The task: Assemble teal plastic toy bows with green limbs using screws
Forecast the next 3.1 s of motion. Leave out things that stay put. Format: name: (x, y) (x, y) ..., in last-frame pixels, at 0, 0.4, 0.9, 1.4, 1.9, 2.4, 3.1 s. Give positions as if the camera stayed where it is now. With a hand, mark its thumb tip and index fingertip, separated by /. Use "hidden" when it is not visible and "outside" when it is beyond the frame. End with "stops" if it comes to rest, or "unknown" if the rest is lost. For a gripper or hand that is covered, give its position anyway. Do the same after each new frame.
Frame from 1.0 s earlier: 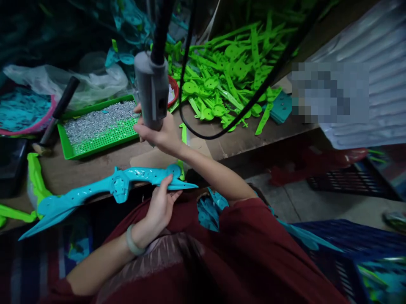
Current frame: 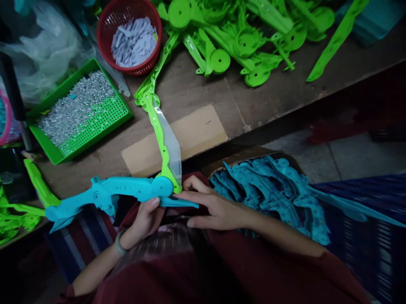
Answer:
teal toy bow with green limbs: (103, 194) (102, 190) (100, 198) (95, 197) (103, 189) (122, 178) hidden
left hand: (158, 195)/(166, 180) (157, 188)/(163, 178) (161, 193)/(163, 190) (151, 194)/(160, 187) (173, 185)/(181, 182) (172, 171)/(192, 175) unknown
right hand: (188, 225)/(171, 194) (188, 205)/(177, 189) (173, 164)/(168, 162) (175, 188)/(169, 163) (172, 176)/(164, 156) outside (37, 120)/(26, 100)

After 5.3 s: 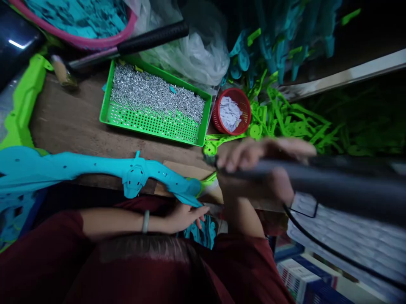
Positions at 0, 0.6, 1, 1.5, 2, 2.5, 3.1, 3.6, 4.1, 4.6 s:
teal toy bow with green limbs: (134, 174) (138, 180) (134, 175) (134, 176) (136, 178) (139, 179) (136, 178) (135, 176) (137, 178) (143, 178)
gray electric screwdriver: (317, 182) (241, 106) (340, 189) (294, 233) (269, 103) (234, 103) (234, 106) (331, 128) (275, 236) (265, 90)
left hand: (209, 208)/(202, 221) (207, 203)/(203, 219) (182, 210)/(191, 209) (182, 202)/(190, 199) (183, 203)/(190, 198) (184, 205)/(190, 198) (182, 202)/(190, 198) (181, 201)/(189, 199) (178, 204)/(182, 205) (184, 204)/(189, 199)
right hand: (258, 148)/(242, 131) (193, 108)/(198, 102) (272, 166)/(276, 147) (229, 205)/(236, 191) (220, 113)/(222, 100) (181, 111)/(189, 100) (183, 114)/(189, 100) (235, 128)/(229, 127) (195, 205)/(196, 187) (213, 106)/(206, 102)

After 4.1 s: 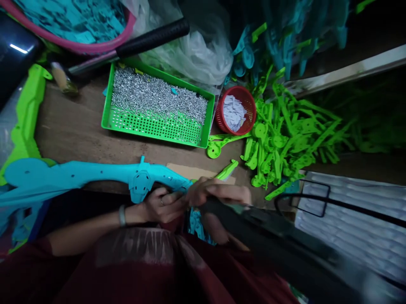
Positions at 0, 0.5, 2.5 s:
teal toy bow with green limbs: (140, 180) (146, 180) (155, 180)
gray electric screwdriver: (289, 249) (279, 91) (195, 77)
left hand: (182, 206)/(187, 207) (188, 206)/(193, 200) (189, 204)/(197, 196)
right hand: (200, 212)/(201, 193) (220, 110)/(211, 105) (139, 100)/(144, 78)

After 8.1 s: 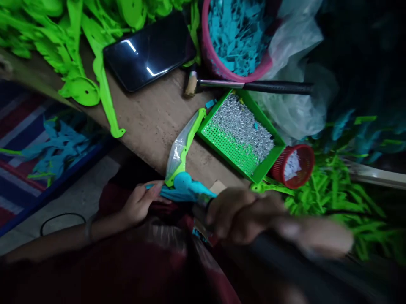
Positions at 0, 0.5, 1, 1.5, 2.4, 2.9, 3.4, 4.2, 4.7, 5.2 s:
teal toy bow with green limbs: (208, 198) (218, 212) (208, 204) (222, 237) (240, 240) (236, 218) (244, 222) (271, 301) (211, 234) (201, 247)
gray electric screwdriver: hidden hidden (318, 278) outside stops
black-handled mallet: (247, 85) (247, 85) (247, 85) (247, 85) (247, 85) (247, 85) (247, 85) (247, 85) (235, 83) (214, 107)
left hand: (160, 184)/(169, 187) (160, 188)/(164, 200) (158, 188)/(165, 192) (161, 198)/(163, 185) (163, 188)/(156, 199) unknown

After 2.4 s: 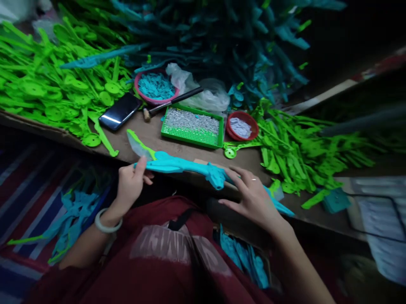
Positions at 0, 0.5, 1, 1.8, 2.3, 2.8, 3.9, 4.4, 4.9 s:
teal toy bow with green limbs: (215, 176) (204, 167) (208, 166) (218, 175) (203, 187) (200, 198) (198, 178) (201, 177) (200, 181)
black-handled mallet: (173, 101) (173, 101) (173, 101) (173, 101) (170, 105) (155, 115) (219, 165) (208, 160) (164, 139)
right hand: (221, 195)/(224, 169) (266, 200)/(272, 184) (268, 195)/(265, 189) (166, 165)/(162, 162) (181, 99)/(180, 102) (166, 133)/(160, 118) (218, 176)/(216, 169) (213, 176)/(209, 164) (172, 147)/(160, 133)

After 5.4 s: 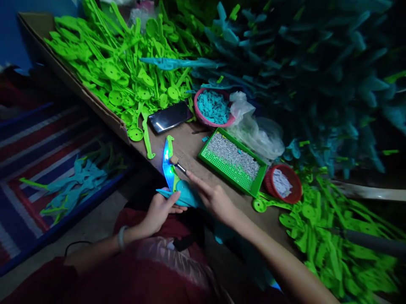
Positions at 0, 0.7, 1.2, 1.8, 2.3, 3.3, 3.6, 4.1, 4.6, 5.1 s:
teal toy bow with green limbs: (222, 226) (226, 218) (231, 218) (233, 222) (237, 220) (228, 217) (232, 219) (225, 219) (264, 217) (243, 225)
black-handled mallet: (192, 177) hidden hidden (202, 229) outside outside outside (288, 226) (298, 195) (298, 195)
left hand: (181, 191)/(181, 196) (181, 192)/(178, 191) (184, 192)/(180, 190) (174, 184)/(180, 191) (206, 250)/(204, 242) (257, 263)/(268, 249) (260, 265)/(275, 253) (255, 255)/(264, 249) (302, 285)/(297, 258) (307, 298)/(306, 279)

